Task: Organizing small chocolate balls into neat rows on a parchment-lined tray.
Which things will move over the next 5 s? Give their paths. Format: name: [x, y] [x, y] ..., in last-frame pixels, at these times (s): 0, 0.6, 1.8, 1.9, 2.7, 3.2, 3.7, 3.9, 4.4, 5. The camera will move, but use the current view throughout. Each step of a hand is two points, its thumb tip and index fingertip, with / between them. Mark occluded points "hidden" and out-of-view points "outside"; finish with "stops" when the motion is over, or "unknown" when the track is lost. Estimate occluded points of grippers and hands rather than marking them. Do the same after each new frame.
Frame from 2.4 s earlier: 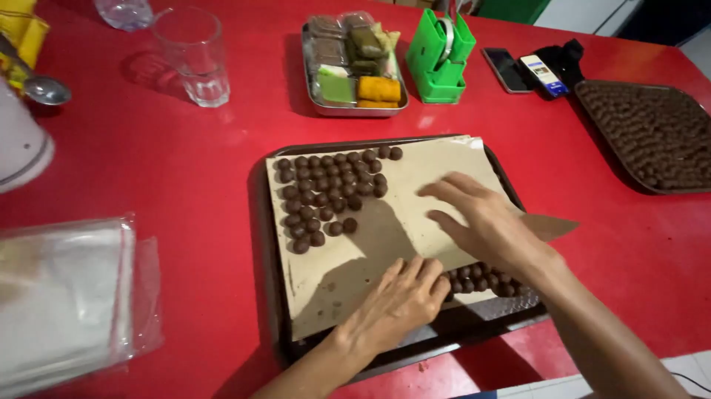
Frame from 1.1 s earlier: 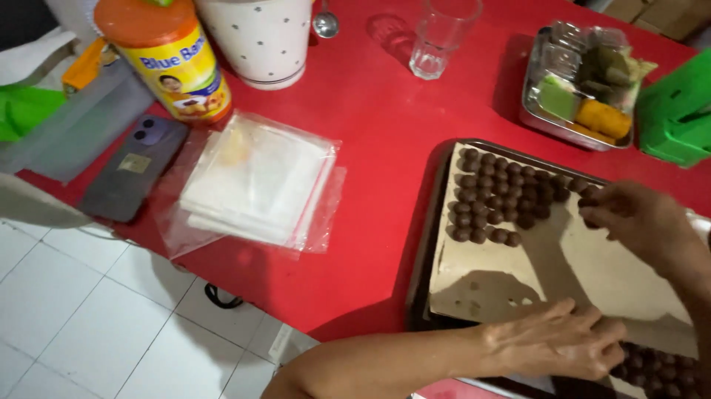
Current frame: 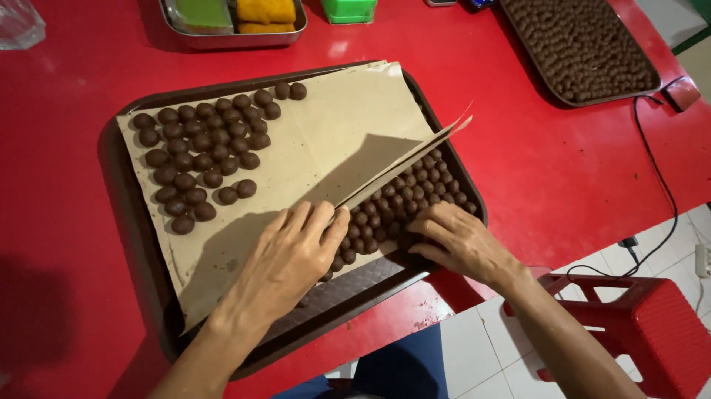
brown parchment paper sheet: [294, 177] [300, 174] [287, 180] [287, 179] [282, 183] [273, 158] [275, 144] [273, 146] [281, 144] [280, 167]
pair of chocolate balls: [237, 192] [237, 192] [237, 192] [237, 192] [229, 160] [377, 255] [363, 249] [362, 250] [370, 254] hidden
left hand: [325, 231]/[340, 215] [321, 229]/[342, 211] [340, 244]/[348, 240] [335, 245]/[344, 236] [312, 276]/[335, 242] [271, 240]/[310, 217] [269, 201]/[292, 175] [263, 201]/[288, 168] [258, 203]/[295, 159] [304, 245]/[323, 228]
right hand: [408, 245]/[408, 230] [422, 240]/[414, 225] [258, 200]/[247, 183] [250, 200]/[220, 180] [222, 178]/[197, 155] [379, 270]/[371, 261] [377, 267]/[360, 257] [374, 269]/[357, 261] [371, 269]/[363, 254] [275, 163]/[252, 142]

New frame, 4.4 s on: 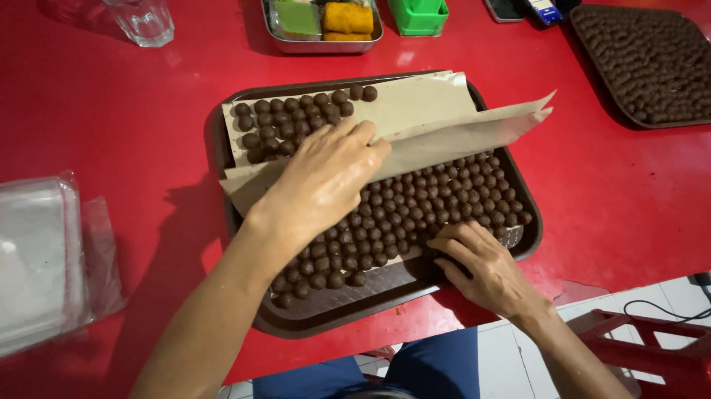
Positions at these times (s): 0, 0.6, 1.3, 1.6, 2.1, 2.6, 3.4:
brown parchment paper sheet: [372, 135] [364, 158] [372, 162] [374, 160] [354, 154] [360, 146] [367, 150]
small bunch of chocolate balls: hidden [323, 139] [335, 144] [336, 143] [373, 128] [421, 265] hidden
left hand: [345, 186]/[382, 150] [377, 230]/[395, 218] [378, 231]/[388, 219] [376, 236]/[385, 232] [375, 214]/[381, 219] [341, 209]/[380, 196] [357, 226]/[388, 207]
right hand: [436, 261]/[431, 246] [365, 152]/[350, 131] [329, 160]/[339, 135] [334, 158]/[335, 135] [371, 136]/[373, 120] [417, 276]/[416, 256] [450, 270]/[444, 247]

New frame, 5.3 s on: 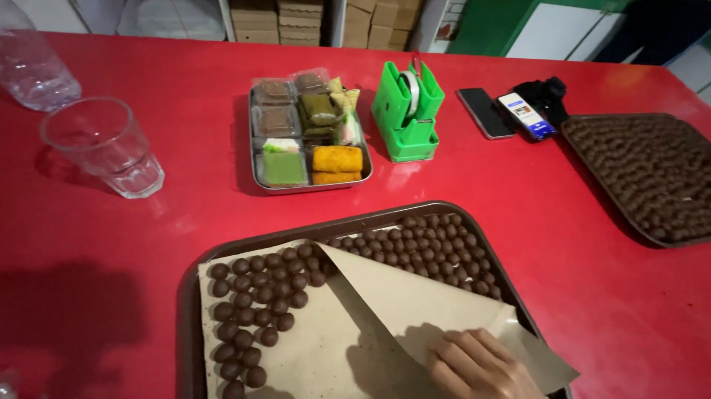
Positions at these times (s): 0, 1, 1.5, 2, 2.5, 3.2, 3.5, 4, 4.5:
brown parchment paper sheet: [361, 338] [352, 316] [366, 330] [363, 319] [352, 323] [351, 333] [360, 334] [359, 316] [354, 310]
pair of chocolate balls: hidden hidden hidden hidden [337, 271] [337, 272] [413, 216] [399, 214] [379, 205]
right hand: [441, 360]/[437, 362] [448, 367]/[414, 323] [444, 335]/[431, 321] [492, 327]/[469, 318] [467, 247]/[461, 222] [346, 287]/[331, 262] [402, 233]/[393, 212] [410, 218]/[393, 207] [389, 204]/[382, 196]

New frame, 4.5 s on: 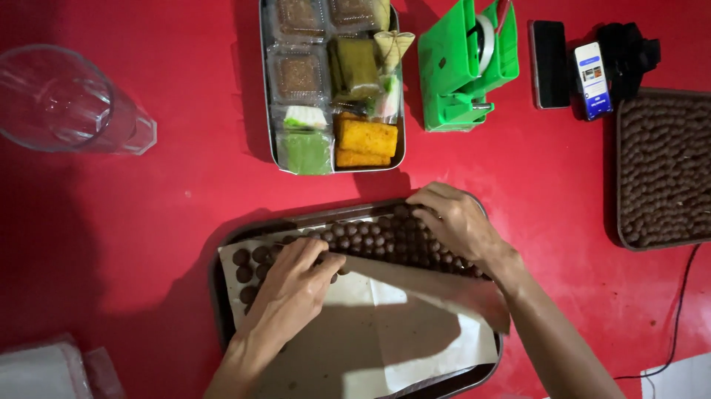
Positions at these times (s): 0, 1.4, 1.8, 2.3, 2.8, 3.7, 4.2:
brown parchment paper sheet: [367, 321] [365, 330] [366, 322] [358, 321] [359, 330] [348, 321] [354, 321]
chocolate ball: hidden [393, 272] [391, 219] hidden hidden hidden hidden
chocolate ball: hidden [345, 276] [345, 276] [345, 276] [350, 291] [298, 233] hidden
left hand: [316, 272]/[338, 258] [314, 262]/[314, 268] [316, 266]/[318, 263] [304, 266]/[316, 262] [300, 269]/[315, 263] [293, 278]/[311, 266] [286, 268]/[288, 256]
right hand: [415, 211]/[409, 199] [391, 280]/[394, 263] [389, 225]/[383, 212] [378, 243]/[369, 227] [353, 298]/[343, 281] [303, 236]/[292, 221] [332, 275]/[329, 261]

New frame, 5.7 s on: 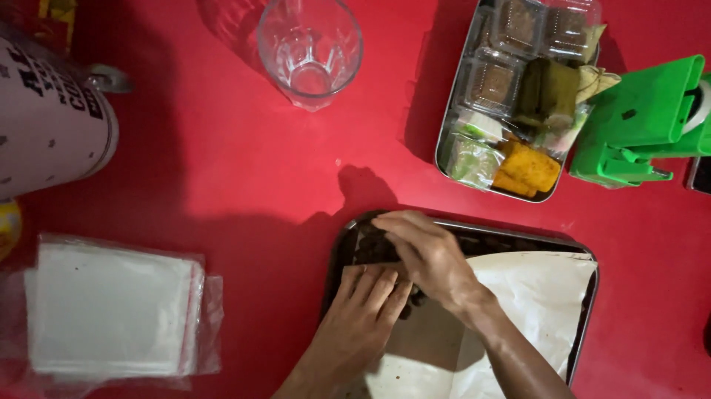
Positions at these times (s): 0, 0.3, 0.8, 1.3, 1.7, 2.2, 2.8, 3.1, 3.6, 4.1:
brown parchment paper sheet: [458, 332] [453, 336] [459, 335] [459, 335] [461, 335] [458, 337] [467, 347] [460, 342] [459, 338] [455, 335]
small bunch of chocolate balls: hidden hidden [396, 279] [398, 287] [418, 243] hidden hidden hidden hidden hidden
chocolate ball: hidden hidden hidden hidden hidden hidden hidden [436, 271] [397, 231] [402, 232]
left hand: [389, 302]/[408, 279] [381, 290]/[400, 266] [367, 276]/[386, 246] [372, 275]/[385, 261] [374, 287]/[389, 278] [373, 273]/[385, 266] [379, 277]/[390, 275] [376, 294]/[389, 287] [379, 302]/[389, 290] [378, 302]/[390, 292]
right hand: [390, 238]/[377, 222] [437, 276]/[435, 259] [388, 283]/[396, 260] [390, 290]/[394, 276] [412, 250]/[413, 235] [426, 289]/[427, 269] [376, 310]/[376, 293] [429, 286]/[438, 262] [395, 244]/[388, 219] [403, 246]/[387, 231]

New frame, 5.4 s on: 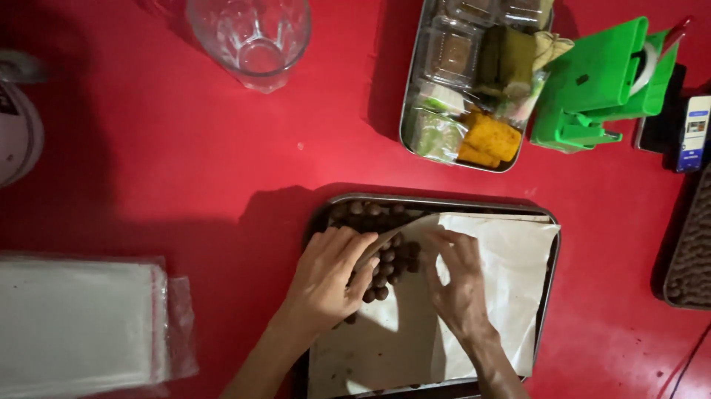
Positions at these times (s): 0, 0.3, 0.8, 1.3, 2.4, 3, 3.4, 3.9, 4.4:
brown parchment paper sheet: [431, 305] [438, 304] [439, 308] [437, 310] [441, 308] [446, 313] stops
chocolate ball: [412, 265] [414, 259] [446, 235] [422, 213] hidden hidden hidden hidden hidden
chocolate ball: hidden hidden [416, 268] [416, 268] [416, 268] [437, 273] [425, 262] [446, 225] hidden
left hand: [373, 260]/[374, 240] [369, 259]/[378, 252] [368, 272]/[381, 260] [366, 274]/[380, 262] [373, 269]/[381, 261] [373, 265]/[389, 254] [374, 265]/[390, 253] [379, 269]/[392, 260] [375, 258]/[387, 253]
right hand: [428, 255]/[426, 236] [418, 261]/[416, 250] [448, 245]/[450, 228] [423, 235]/[395, 210] [448, 225]/[434, 209] [435, 280]/[433, 266] [423, 274]/[419, 263] [435, 236]/[441, 214] [425, 275]/[430, 257]

